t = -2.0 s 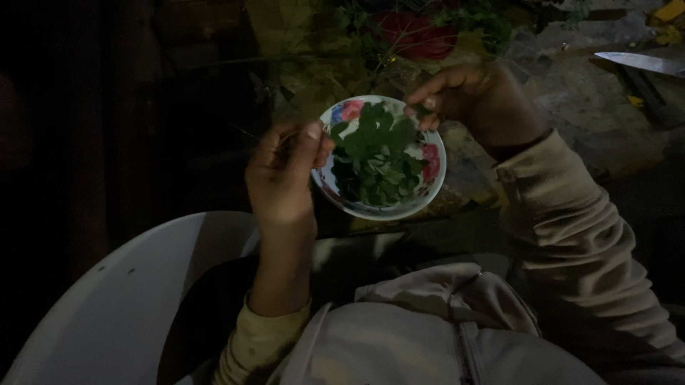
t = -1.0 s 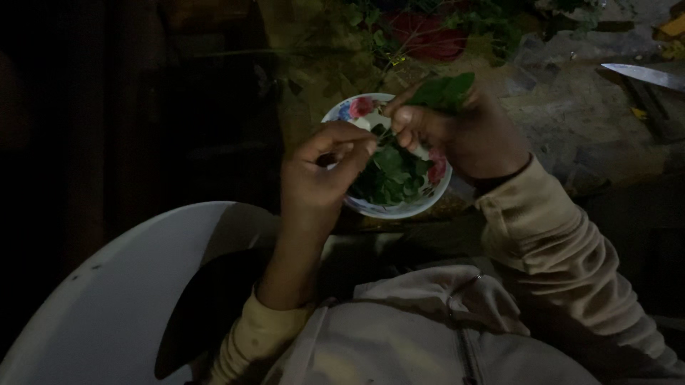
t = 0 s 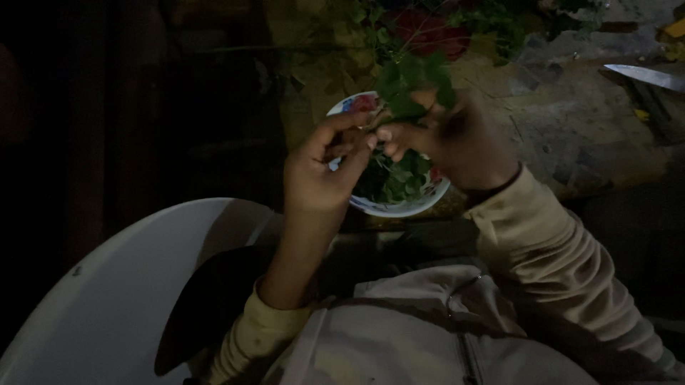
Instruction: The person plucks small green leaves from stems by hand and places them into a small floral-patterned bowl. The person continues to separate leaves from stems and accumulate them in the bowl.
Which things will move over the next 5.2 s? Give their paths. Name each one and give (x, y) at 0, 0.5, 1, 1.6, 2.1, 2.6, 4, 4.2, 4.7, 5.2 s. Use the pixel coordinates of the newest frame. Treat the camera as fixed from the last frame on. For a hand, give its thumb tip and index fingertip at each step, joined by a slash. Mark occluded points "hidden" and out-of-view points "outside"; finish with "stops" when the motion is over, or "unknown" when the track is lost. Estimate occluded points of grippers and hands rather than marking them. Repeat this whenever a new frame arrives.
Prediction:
small leafy sprig: (405, 91) (401, 91) (376, 73) (393, 89) (410, 97) (401, 102) (362, 79) (367, 80) (356, 70) (377, 70)
left hand: (371, 142)/(367, 121) (371, 142)/(374, 136) (347, 128)/(355, 121) (396, 149)/(385, 111) (391, 140)/(395, 128) (386, 138)/(384, 124) (379, 136)/(374, 137) (382, 138)/(384, 142) (374, 131)/(376, 137) (376, 132)/(379, 108)
right hand: (388, 131)/(389, 131) (405, 135)/(403, 138) (429, 129)/(416, 119) (411, 127)/(400, 102) (401, 130)/(415, 74) (473, 83)/(450, 80) (405, 147)/(400, 119) (390, 146)/(386, 134) (475, 109)/(478, 77) (413, 154)/(416, 151)

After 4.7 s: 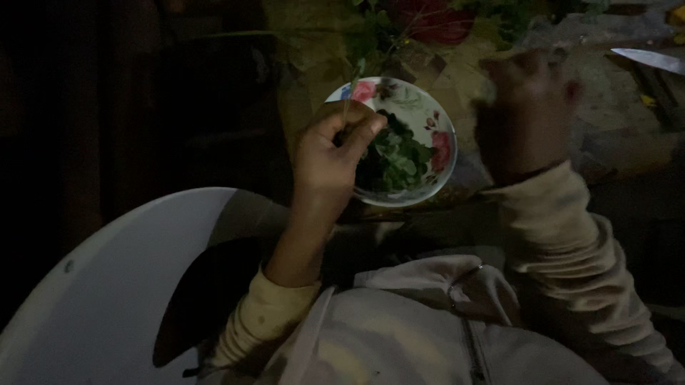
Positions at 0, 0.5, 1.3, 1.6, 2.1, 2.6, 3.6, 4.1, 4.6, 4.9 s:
small leafy sprig: (360, 59) (382, 59) (411, 85) (418, 91) (410, 90) (417, 105) (413, 95) (382, 65) (388, 78) (351, 53)
left hand: (377, 123)/(379, 128) (379, 123)/(383, 98) (396, 139)/(390, 103) (398, 135)/(399, 121) (392, 135)/(384, 107) (391, 135)/(388, 126) (397, 134)/(395, 127) (389, 125)/(385, 122) (398, 142)/(399, 138) (357, 98)/(368, 87)
right hand: (481, 100)/(485, 68) (416, 147)/(419, 144) (408, 144)/(415, 137) (418, 139)/(423, 133) (433, 140)/(434, 135) (438, 130)/(436, 122) (403, 141)/(414, 124) (431, 134)/(414, 105) (425, 141)/(423, 131) (491, 111)/(509, 87)

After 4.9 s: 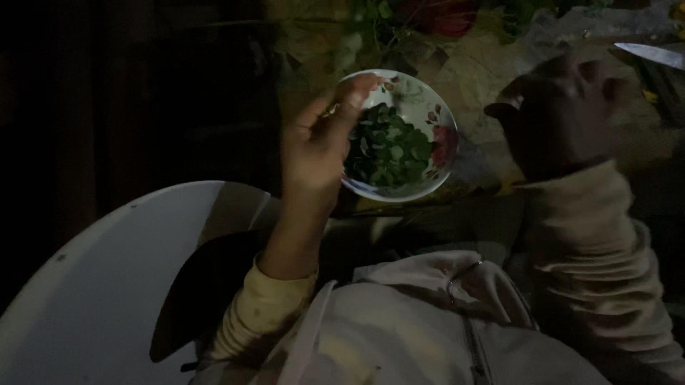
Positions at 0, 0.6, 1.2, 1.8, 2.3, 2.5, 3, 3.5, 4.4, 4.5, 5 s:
small leafy sprig: (351, 48) (371, 53) (391, 76) (393, 77) (393, 71) (385, 67) (371, 65) (365, 57) (393, 80) (391, 72) (403, 73)
left hand: (357, 95)/(368, 83) (370, 103)/(371, 82) (385, 127)/(384, 117) (396, 135)/(391, 121) (392, 131)/(389, 123) (386, 123)/(385, 119) (382, 121)/(388, 123) (370, 109)/(378, 101) (393, 136)/(392, 129) (389, 134)/(391, 127) (393, 129)/(393, 124)
right hand: (492, 108)/(510, 84) (433, 132)/(434, 142) (434, 132)/(436, 132) (425, 134)/(424, 132) (410, 134)/(413, 130) (419, 131)/(425, 107) (404, 129)/(411, 121) (418, 166)/(417, 156) (420, 147)/(422, 144) (419, 146)/(421, 142) (407, 155)/(413, 131)

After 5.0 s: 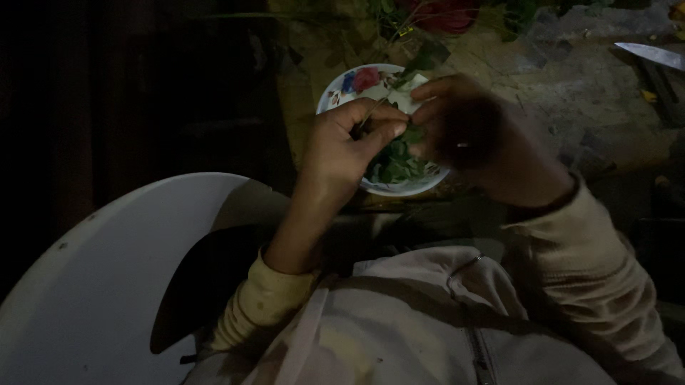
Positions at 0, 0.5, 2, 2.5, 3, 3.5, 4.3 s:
small leafy sprig: (415, 66) (411, 63) (397, 47) (410, 62) (398, 42) (385, 51) (385, 51)
left hand: (402, 125)/(402, 119) (403, 121)/(402, 108) (403, 121)/(398, 98) (393, 114)/(394, 105) (396, 111)/(395, 103) (399, 118)/(394, 108) (400, 125)/(387, 79)
right hand: (416, 150)/(424, 127) (437, 122)/(428, 113) (433, 102)/(425, 100) (418, 111)/(409, 99) (442, 119)/(436, 86) (419, 110)/(425, 101) (498, 84)/(490, 96)

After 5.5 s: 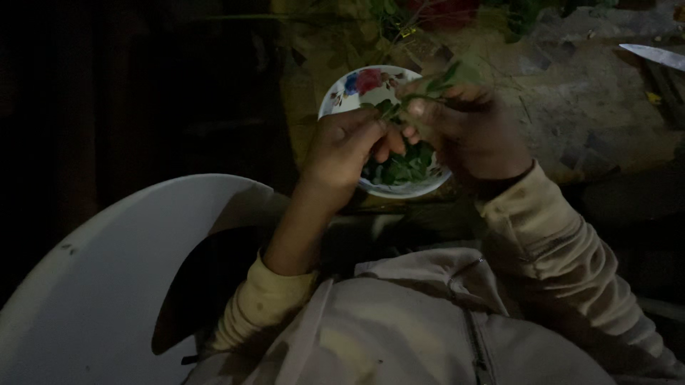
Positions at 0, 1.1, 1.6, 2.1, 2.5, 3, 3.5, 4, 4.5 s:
small leafy sprig: (417, 94) (451, 95) (465, 94) hidden hidden hidden hidden hidden hidden
long leafy branch: (390, 15) (390, 15) (390, 15) (390, 15) (390, 15) (390, 15) (390, 15) (390, 15) outside
left hand: (383, 120)/(394, 147) (396, 115)/(393, 125) (407, 128)/(404, 129) (394, 113)/(390, 119) (388, 100)/(391, 100) (404, 115)/(409, 118) (400, 106)/(400, 85) (386, 64)/(381, 67) (384, 5)/(381, 3)
right hand: (420, 107)/(409, 95) (418, 115)/(407, 101) (449, 114)/(437, 109) (485, 96)/(478, 86) (449, 101)/(436, 60) (421, 109)/(411, 104) (559, 72)/(571, 74) (424, 41)/(425, 48) outside

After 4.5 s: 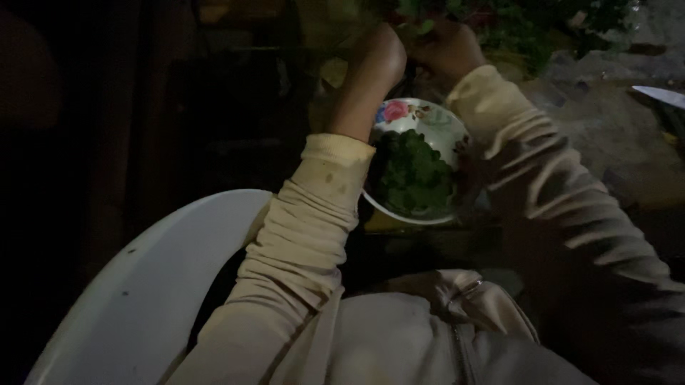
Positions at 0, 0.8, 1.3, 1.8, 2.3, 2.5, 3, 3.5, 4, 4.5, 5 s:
long leafy branch: (417, 37) (436, 45) (525, 86) hidden hidden outside hidden outside hidden outside hidden
left hand: (392, 53)/(389, 52) (402, 30)/(409, 29) (429, 72)/(429, 79) (411, 108)/(418, 104) (453, 97)/(451, 85) (456, 138)/(454, 127) (435, 129)/(443, 116) (452, 114)/(452, 100) (453, 142)/(459, 136) (438, 100)/(449, 82) (446, 104)/(450, 87)
right hand: (408, 43)/(418, 40) (420, 41)/(422, 26) (427, 87)/(420, 82) (590, 109)/(572, 104) (492, 172)/(477, 147) (441, 163)/(442, 145) (588, 94)/(550, 129) (557, 118)/(532, 135) (579, 114)/(535, 124) (636, 142)/(611, 133) (453, 193)/(444, 153)

